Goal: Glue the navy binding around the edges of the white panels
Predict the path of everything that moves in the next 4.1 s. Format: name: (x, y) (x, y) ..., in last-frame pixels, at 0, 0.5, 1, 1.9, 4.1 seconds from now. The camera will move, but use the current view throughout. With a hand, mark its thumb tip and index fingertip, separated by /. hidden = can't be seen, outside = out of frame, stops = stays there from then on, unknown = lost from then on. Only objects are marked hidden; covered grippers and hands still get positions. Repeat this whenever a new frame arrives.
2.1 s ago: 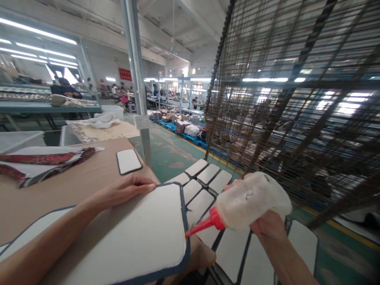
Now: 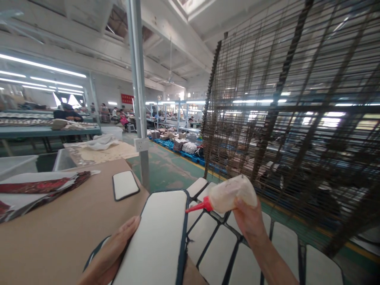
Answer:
translucent glue bottle with red nozzle: (229, 196) (223, 213) (218, 214) (211, 226) hidden
long white panel with navy binding: (156, 247) (153, 250) (144, 260) (133, 276) (137, 249)
left hand: (143, 218)/(148, 219) (144, 221)/(145, 224) (143, 215)/(143, 220) (143, 206)/(143, 209) (135, 196)/(134, 201)
right hand: (236, 196)/(238, 186) (232, 214)/(231, 195) (225, 216)/(226, 197) (221, 237)/(221, 208) unknown

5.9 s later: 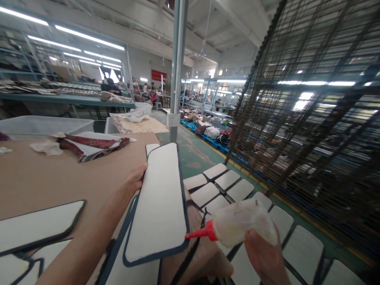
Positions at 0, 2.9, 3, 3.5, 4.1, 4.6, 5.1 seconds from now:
translucent glue bottle with red nozzle: (239, 223) (233, 202) (232, 208) (231, 217) (273, 171) (259, 172) (255, 173)
long white panel with navy binding: (159, 202) (205, 178) (205, 178) (181, 200) (146, 221) (133, 231) (133, 230)
left hand: (151, 164)/(154, 165) (158, 188)/(154, 175) (171, 181)/(169, 166) (191, 178)/(194, 171) (163, 200)/(177, 189) (155, 204)/(171, 194) unknown
right hand: (247, 227)/(250, 204) (249, 203)/(239, 197) (247, 207)/(236, 201) (250, 215)/(238, 207) (290, 175)/(276, 151) (274, 173)/(260, 155) (272, 174)/(259, 158)

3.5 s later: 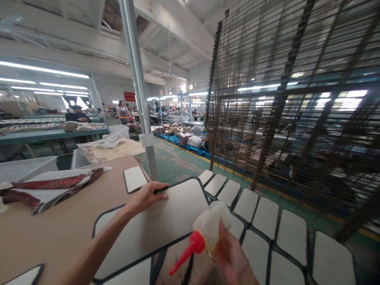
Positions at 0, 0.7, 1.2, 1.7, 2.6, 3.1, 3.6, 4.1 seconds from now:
translucent glue bottle with red nozzle: (210, 226) (222, 175) (213, 178) (210, 180) (219, 184) (221, 191) (223, 199) (224, 205)
long white panel with navy binding: (157, 225) (112, 264) (93, 284) (93, 282) (94, 278) (86, 282) (90, 280) (87, 276)
left hand: (167, 197)/(170, 189) (134, 232)/(151, 214) (123, 240)/(144, 222) unknown
right hand: (224, 219)/(215, 214) (231, 175)/(223, 156) (221, 176)/(213, 162) (219, 178)/(213, 165) (226, 185)/(221, 167) (226, 192)/(222, 173) (227, 200)/(218, 174) (231, 208)/(219, 178)

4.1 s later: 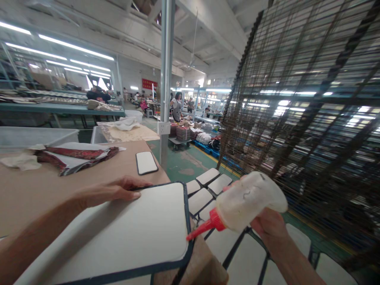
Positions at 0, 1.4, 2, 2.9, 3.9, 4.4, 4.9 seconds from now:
translucent glue bottle with red nozzle: (246, 202) (244, 199) (241, 196) (233, 196) (230, 202) (226, 204) (222, 208)
long white panel with navy binding: (116, 234) (133, 217) (144, 216) (149, 216) stops
left hand: (142, 195)/(157, 188) (141, 188)/(152, 178) (144, 190)/(152, 181) (150, 192)/(155, 182) (157, 185)/(161, 176) (159, 180)/(161, 175) (159, 177)/(162, 172)
right hand: (256, 205)/(242, 175) (250, 204)/(253, 187) (247, 199)/(254, 185) (239, 197)/(243, 186) (237, 205)/(240, 191) (233, 207)/(235, 193) (229, 210)/(231, 198)

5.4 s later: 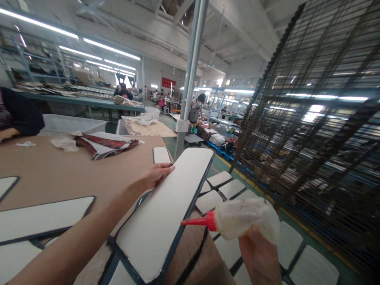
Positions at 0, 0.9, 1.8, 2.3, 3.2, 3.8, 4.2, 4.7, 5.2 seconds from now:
translucent glue bottle with red nozzle: (242, 219) (244, 232) (233, 219) (265, 177) (230, 201) (235, 192) (213, 227) (211, 215) (219, 208)
long white panel with navy binding: (167, 207) (167, 200) (169, 196) (181, 193) (177, 198) (176, 211) (175, 207) (175, 203) (171, 200)
left hand: (178, 170)/(180, 167) (175, 164)/(175, 162) (177, 172)/(173, 165) (180, 177)/(177, 169) (179, 177)/(176, 169) (178, 189)/(176, 174) (178, 184)/(174, 170) (178, 182)/(176, 168) (173, 180)/(170, 166)
right hand: (251, 221)/(252, 199) (248, 233)/(247, 217) (248, 221)/(247, 202) (273, 179)/(279, 171) (237, 204)/(239, 188) (242, 192)/(244, 184) (223, 223)/(226, 203) (220, 210)/(225, 194) (228, 206)/(230, 193)

